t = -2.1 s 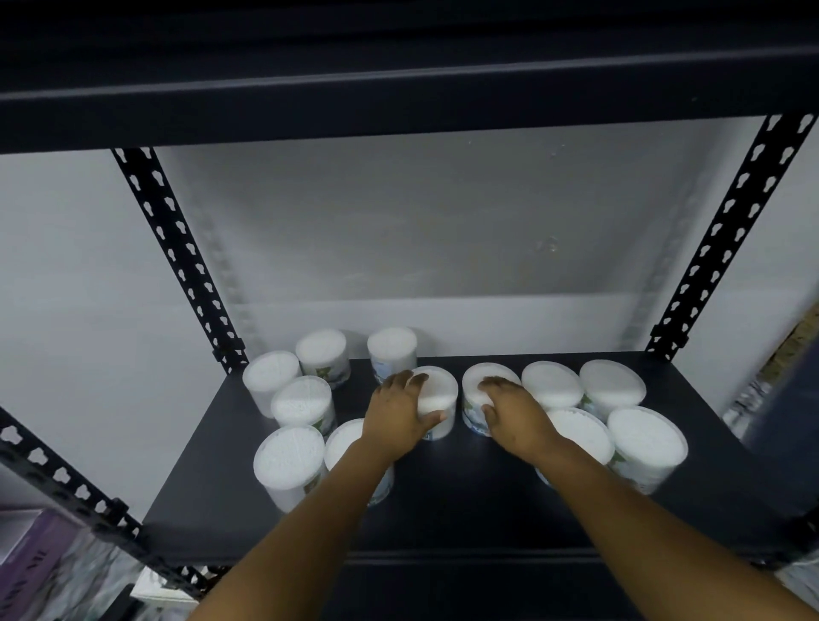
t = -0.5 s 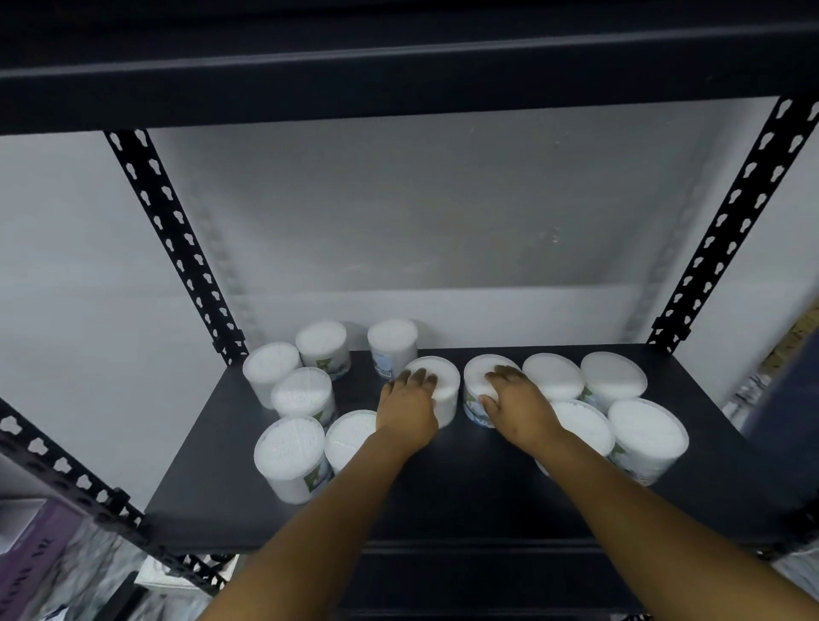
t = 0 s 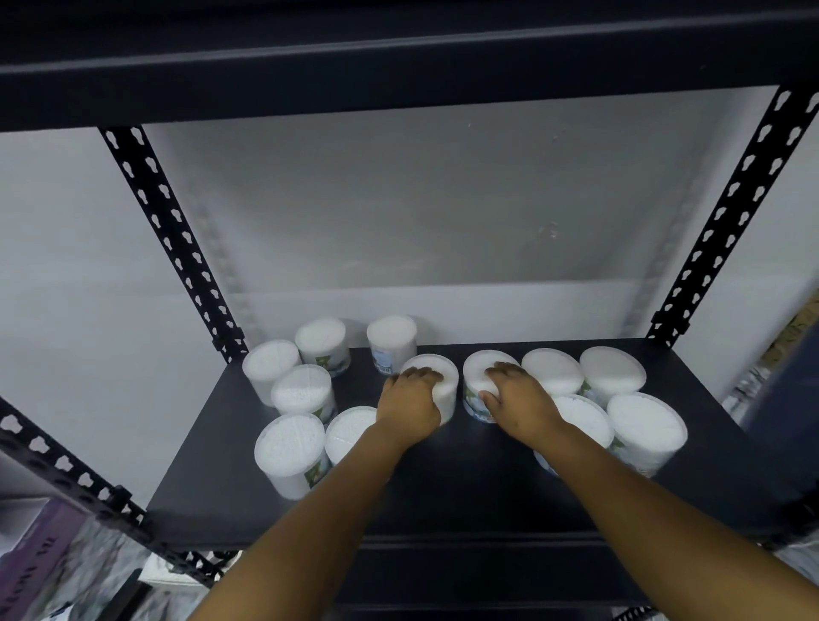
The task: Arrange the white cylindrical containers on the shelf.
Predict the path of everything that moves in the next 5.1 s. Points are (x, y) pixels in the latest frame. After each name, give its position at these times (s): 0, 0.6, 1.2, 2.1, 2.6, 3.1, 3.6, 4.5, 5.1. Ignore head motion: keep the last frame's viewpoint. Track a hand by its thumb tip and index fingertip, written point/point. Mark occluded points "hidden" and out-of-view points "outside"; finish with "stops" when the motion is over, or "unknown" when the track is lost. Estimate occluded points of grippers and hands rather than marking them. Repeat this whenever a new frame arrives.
left hand: (432, 399)/(438, 369) (448, 396)/(431, 362) (440, 398)/(436, 367) (443, 398)/(435, 363) (438, 397)/(433, 362) (440, 395)/(433, 363) (441, 397)/(433, 363) (386, 395)/(352, 367) (335, 353)/(314, 332)
right hand: (484, 389)/(488, 366) (485, 391)/(490, 366) (486, 389)/(489, 364) (479, 400)/(490, 362) (482, 398)/(491, 360) (486, 403)/(493, 364) (484, 403)/(493, 365) (446, 389)/(450, 351) (372, 352)/(388, 319)

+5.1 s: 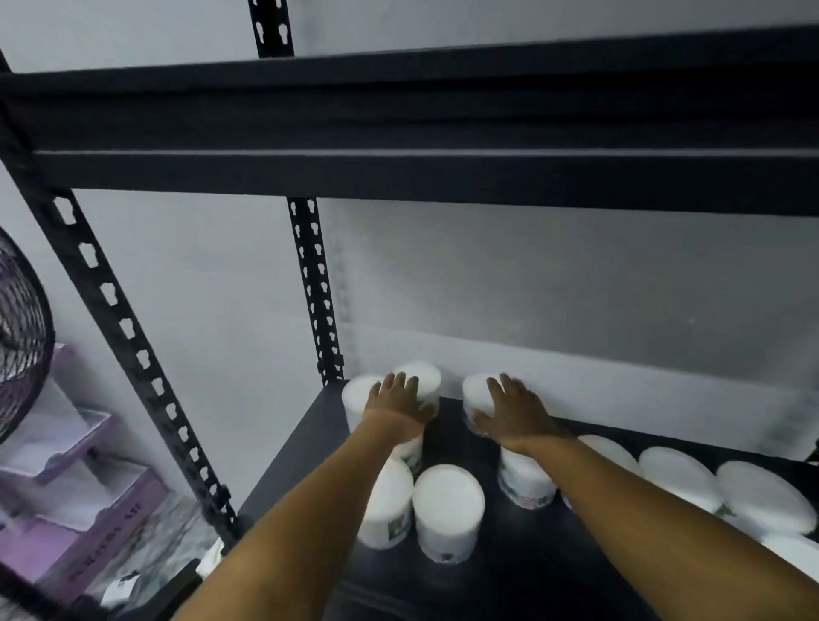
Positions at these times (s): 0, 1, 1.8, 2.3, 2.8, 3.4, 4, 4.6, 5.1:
white cylindrical container: (420, 387) (428, 395) (429, 387) (476, 408) (538, 498) (545, 530) (546, 536) stops
white cylindrical container: (482, 402) (478, 410) (474, 399) (530, 416) (602, 505) (613, 539) (606, 546) stops
left hand: (433, 403)/(414, 376) (435, 407)/(428, 366) (437, 398)/(422, 346) (498, 420)/(463, 351) (567, 516)/(524, 430) (575, 557)/(538, 466) (577, 567)/(535, 476) (550, 556)/(535, 495) (552, 550)/(546, 502)
right hand: (471, 410)/(490, 378) (449, 412)/(478, 372) (452, 406)/(491, 358) (520, 432)/(555, 361) (605, 544)/(621, 447) (610, 576)/(623, 476) (602, 579)/(618, 487) (609, 572)/(614, 513) (609, 572)/(610, 518)

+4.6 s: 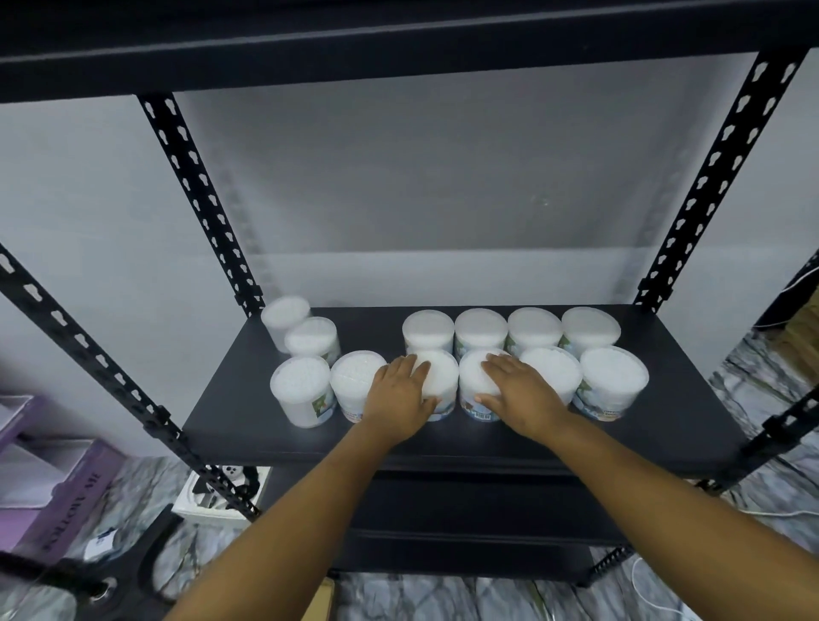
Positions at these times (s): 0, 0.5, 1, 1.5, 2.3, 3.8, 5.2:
left hand: (436, 392)/(425, 355) (437, 388)/(434, 358) (434, 390)/(429, 358) (438, 387)/(430, 358) (432, 388)/(430, 360) (428, 390)/(423, 358) (430, 388)/(401, 354)

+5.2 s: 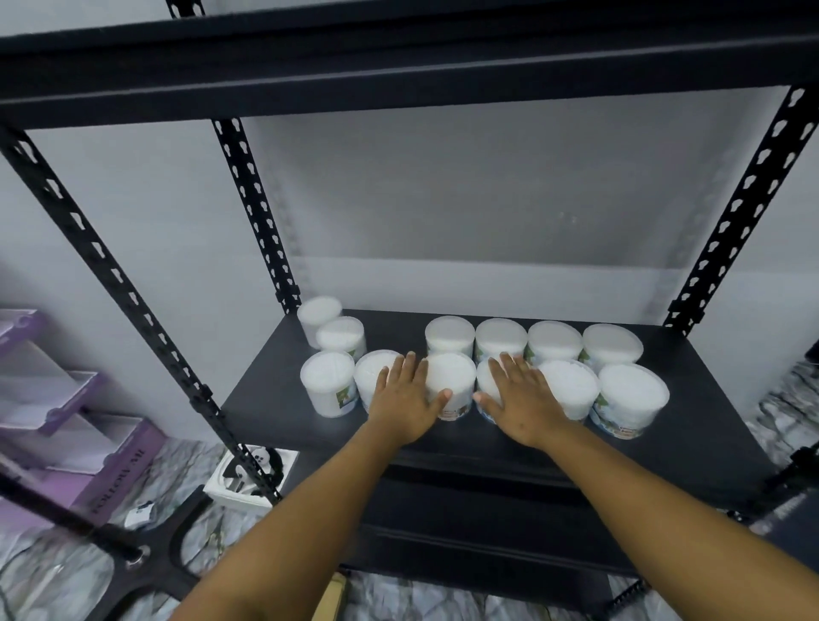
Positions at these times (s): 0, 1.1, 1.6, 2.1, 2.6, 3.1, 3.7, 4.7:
white cylindrical container: (320, 319) (320, 319) (318, 316) (347, 324) (352, 326) (356, 328) stops
white cylindrical container: (342, 338) (342, 338) (338, 334) (384, 334) (391, 332) stops
left hand: (446, 388)/(421, 355) (313, 323)/(299, 298) (316, 322)/(317, 300) (342, 329)/(347, 306) (349, 327)/(357, 314) (353, 332)/(359, 316) (359, 333)/(356, 305) (358, 338)/(356, 302)
right hand: (478, 391)/(493, 355) (329, 328)/(356, 303) (312, 340)/(342, 314) (355, 330)/(390, 312) (383, 344)/(393, 309) (383, 337)/(398, 305) (375, 338)/(391, 299) (383, 344)/(393, 299)

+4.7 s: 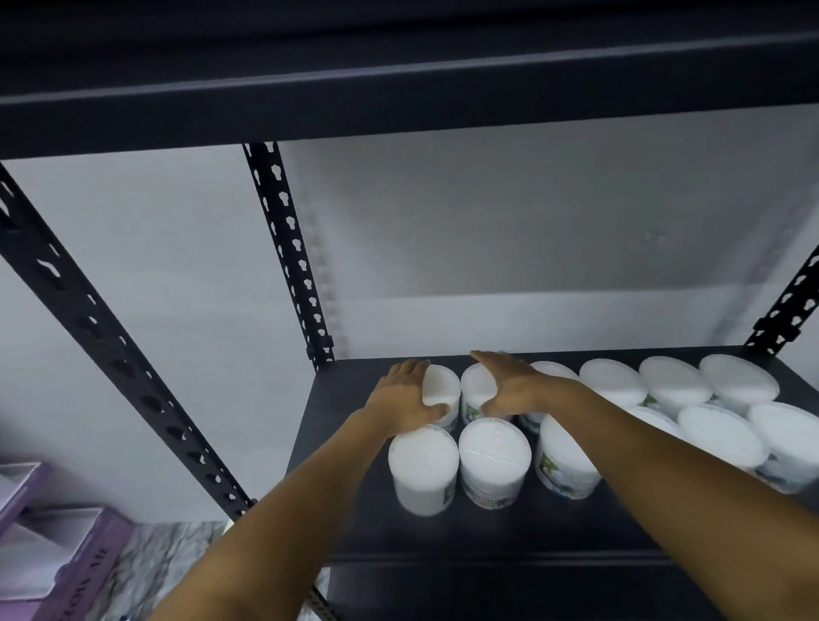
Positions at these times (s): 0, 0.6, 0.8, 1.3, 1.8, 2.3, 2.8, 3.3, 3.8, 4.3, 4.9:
white cylindrical container: (424, 469) (424, 469) (424, 469) (424, 469) (424, 469) (424, 469) (424, 469) (424, 469) (424, 469) (428, 463) (443, 462)
left hand: (445, 404)/(426, 357) (441, 406)/(422, 364) (439, 408)/(421, 366) (438, 409)/(423, 366) (442, 405)/(433, 369) (443, 407)/(435, 371) (444, 407)/(433, 372) (446, 403)/(431, 368) (447, 420)/(424, 384) (452, 489)/(421, 436) (460, 487)/(434, 432)
right hand: (481, 411)/(475, 349) (489, 413)/(475, 352) (509, 412)/(482, 357) (502, 415)/(485, 352) (476, 406)/(482, 347) (474, 408)/(479, 348) (484, 413)/(478, 354) (471, 404)/(479, 353) (471, 427)/(478, 385) (482, 489)/(490, 426) (492, 488)/(502, 424)

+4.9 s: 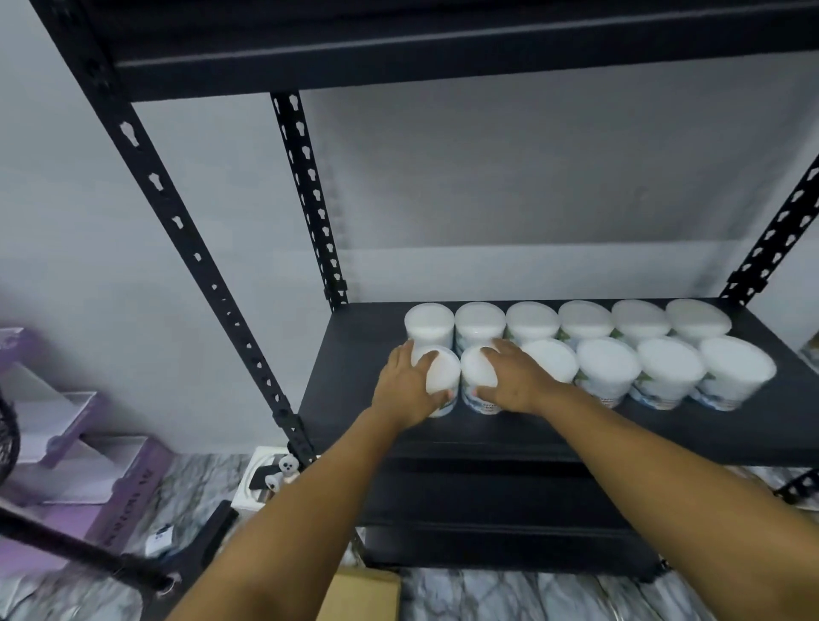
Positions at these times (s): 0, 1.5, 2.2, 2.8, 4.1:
left hand: (447, 390)/(428, 350) (431, 384)/(434, 360) (432, 383)/(432, 356) (424, 381)/(432, 357) (438, 381)/(428, 351)
right hand: (472, 389)/(485, 345) (482, 383)/(489, 349) (499, 390)/(491, 347) (505, 388)/(491, 346) (475, 377)/(485, 346)

